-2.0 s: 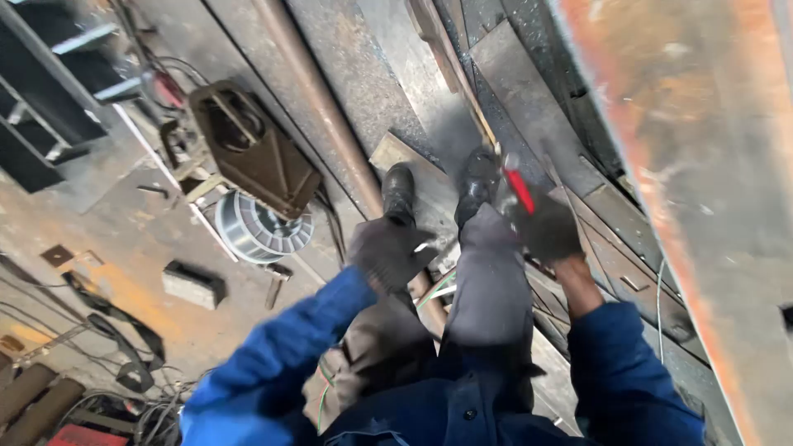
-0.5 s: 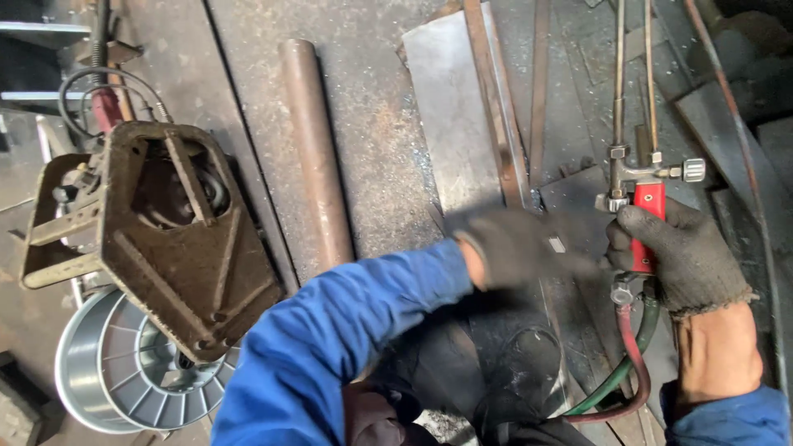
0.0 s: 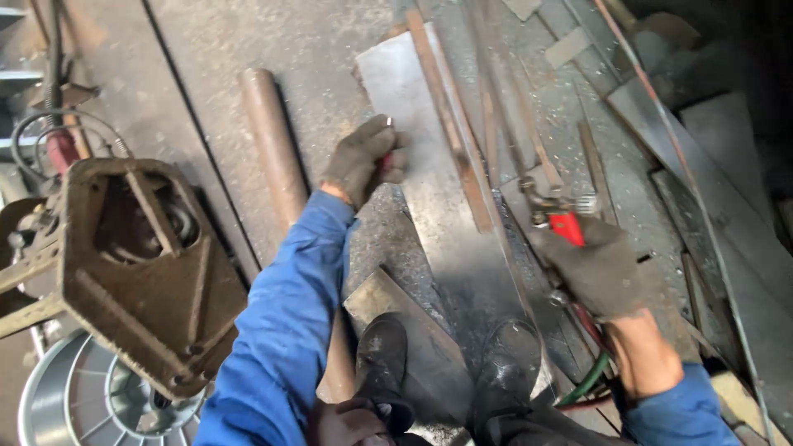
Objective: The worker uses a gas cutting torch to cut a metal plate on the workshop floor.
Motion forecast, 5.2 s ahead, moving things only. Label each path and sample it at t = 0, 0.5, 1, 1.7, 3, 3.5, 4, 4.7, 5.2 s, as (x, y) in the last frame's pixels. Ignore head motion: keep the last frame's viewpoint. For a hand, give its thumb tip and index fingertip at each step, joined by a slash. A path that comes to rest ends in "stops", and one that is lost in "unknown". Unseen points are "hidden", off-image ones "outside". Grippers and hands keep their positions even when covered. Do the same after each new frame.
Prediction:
red-handled gas cutting torch with hoses: (563, 223) (545, 249) (549, 266) (541, 280) (573, 247) (572, 246) (578, 252) (564, 258) (556, 263)
small red lighter: (388, 146) (381, 118) (406, 104) hidden (541, 315) (543, 312) (530, 286) hidden hidden
left hand: (387, 132)/(389, 120) (368, 99)/(392, 110) (419, 107)/(419, 119) (420, 67)/(426, 112) (561, 322)/(541, 311) (561, 320)/(538, 319) (565, 296)/(555, 269) (598, 286)/(609, 239) (593, 242)/(592, 218)
right hand: (542, 233)/(545, 234) (522, 260)/(528, 271) (523, 275)/(532, 297) (520, 285)/(530, 299) (553, 253)/(556, 265) (552, 251)/(554, 251) (556, 257)/(563, 270) (543, 279)/(554, 266) (558, 312)/(534, 291)

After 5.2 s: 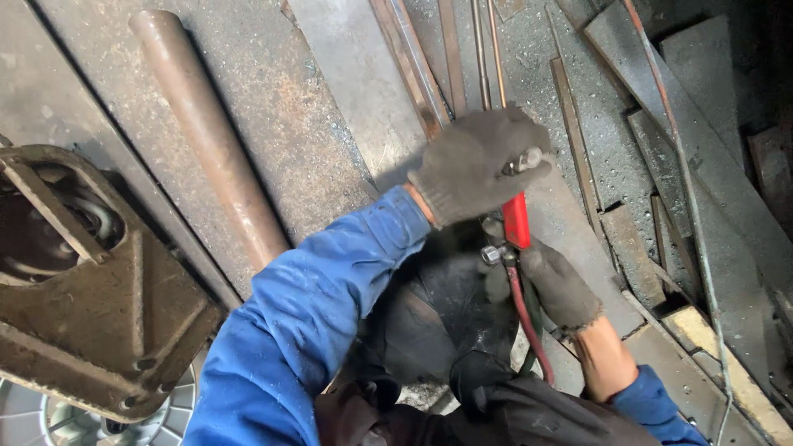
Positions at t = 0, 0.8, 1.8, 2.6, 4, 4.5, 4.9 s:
red-handled gas cutting torch with hoses: (513, 201) (467, 122) stops
left hand: (549, 173)/(548, 147) (473, 98)/(466, 70) (474, 102)/(468, 73) (473, 104)/(462, 66) (471, 102)/(459, 65) stops
right hand: (517, 252)/(494, 234) (478, 181)/(471, 198) (476, 176)/(477, 206) (475, 176)/(478, 206) (473, 178)/(475, 206) stops

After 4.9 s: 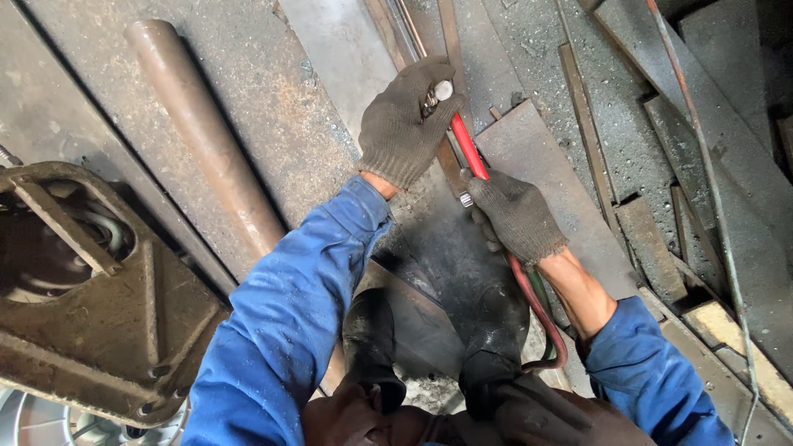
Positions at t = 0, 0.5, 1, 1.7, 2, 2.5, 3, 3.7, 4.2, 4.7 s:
right hand: (471, 180)/(470, 203) (467, 179)/(473, 208) (470, 182)/(465, 197) (468, 181)/(471, 206) (472, 184)/(464, 189) (472, 184)/(461, 183) (468, 185)/(464, 197) (468, 186)/(464, 200) (468, 185)/(465, 198) (467, 185)/(471, 208)

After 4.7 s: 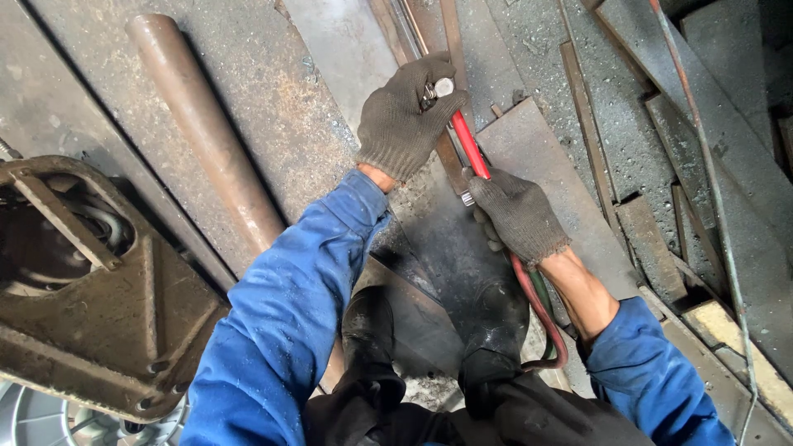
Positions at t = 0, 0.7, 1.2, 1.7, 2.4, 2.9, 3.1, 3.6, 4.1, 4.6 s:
red-handled gas cutting torch with hoses: (458, 121) (458, 123) (458, 124) (459, 128) (460, 133) (463, 138) (464, 138) (464, 141) stops
left hand: (465, 99)/(447, 74) (466, 102)/(449, 75) (465, 103)/(448, 78) (468, 106)/(450, 80) (468, 114)/(449, 88) (471, 116)/(451, 90) (471, 117)/(452, 93) (472, 122)/(452, 93) (473, 123)/(453, 99) (474, 125)/(454, 99)
right hand: (470, 181)/(473, 204) (474, 187)/(465, 182) (472, 187)/(469, 200) (474, 191)/(465, 189) (477, 197)/(468, 194) (481, 202)/(470, 196) (481, 203)/(471, 196) (480, 205)/(470, 197) stops

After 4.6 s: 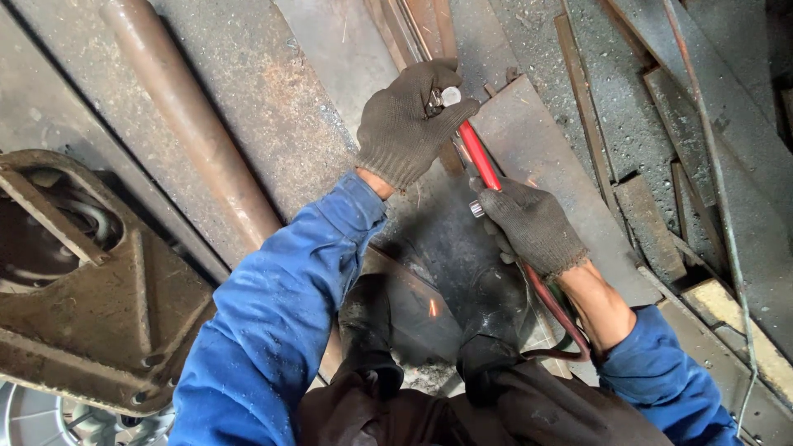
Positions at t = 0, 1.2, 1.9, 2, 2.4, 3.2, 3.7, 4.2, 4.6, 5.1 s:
red-handled gas cutting torch with hoses: (466, 130) (468, 134) (470, 136) (470, 136) (470, 139) (474, 141) (475, 143) (474, 145) (475, 149) (478, 152)
left hand: (476, 109)/(455, 81) (477, 113)/(457, 82) (480, 116)/(459, 86) (480, 118)/(459, 87) (481, 119)/(460, 87) (482, 122)/(460, 90) (483, 124)/(462, 89) (484, 127)/(462, 92) (484, 130)/(462, 97) (486, 133)/(466, 99)
right hand: (484, 197)/(472, 190) (486, 201)/(476, 195) (487, 203)/(477, 198) (488, 204)/(478, 198) (488, 206)/(478, 200) (491, 209)/(482, 203) (492, 210)/(482, 205) (492, 212)/(482, 207) (493, 214)/(482, 211) (496, 220)/(485, 212)

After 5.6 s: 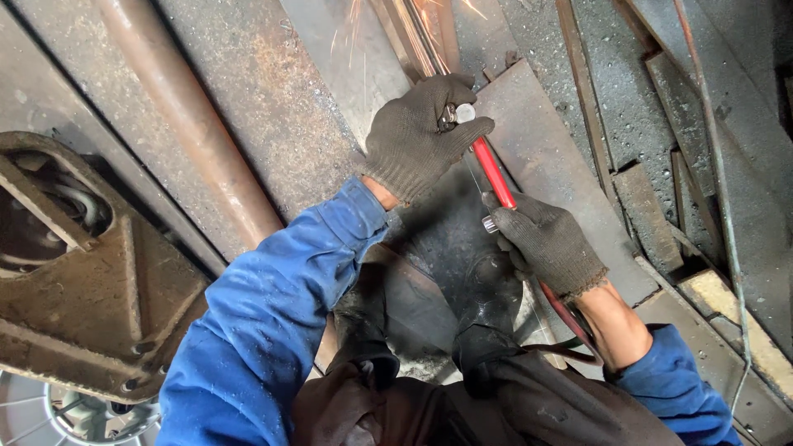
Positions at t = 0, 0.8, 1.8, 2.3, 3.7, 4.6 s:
red-handled gas cutting torch with hoses: (480, 146) (482, 150) (483, 155) (483, 158) (485, 168) (487, 173)
left hand: (489, 127)/(468, 99) (491, 132)/(467, 106) (492, 138)/(471, 106) (492, 143)/(472, 108) (492, 154)/(471, 123) (491, 157)/(473, 127)
right hand: (497, 215)/(485, 209) (502, 222)/(489, 214) (504, 226)/(490, 216) (504, 230)/(492, 218) (507, 238)/(494, 228) (508, 243)/(495, 231)

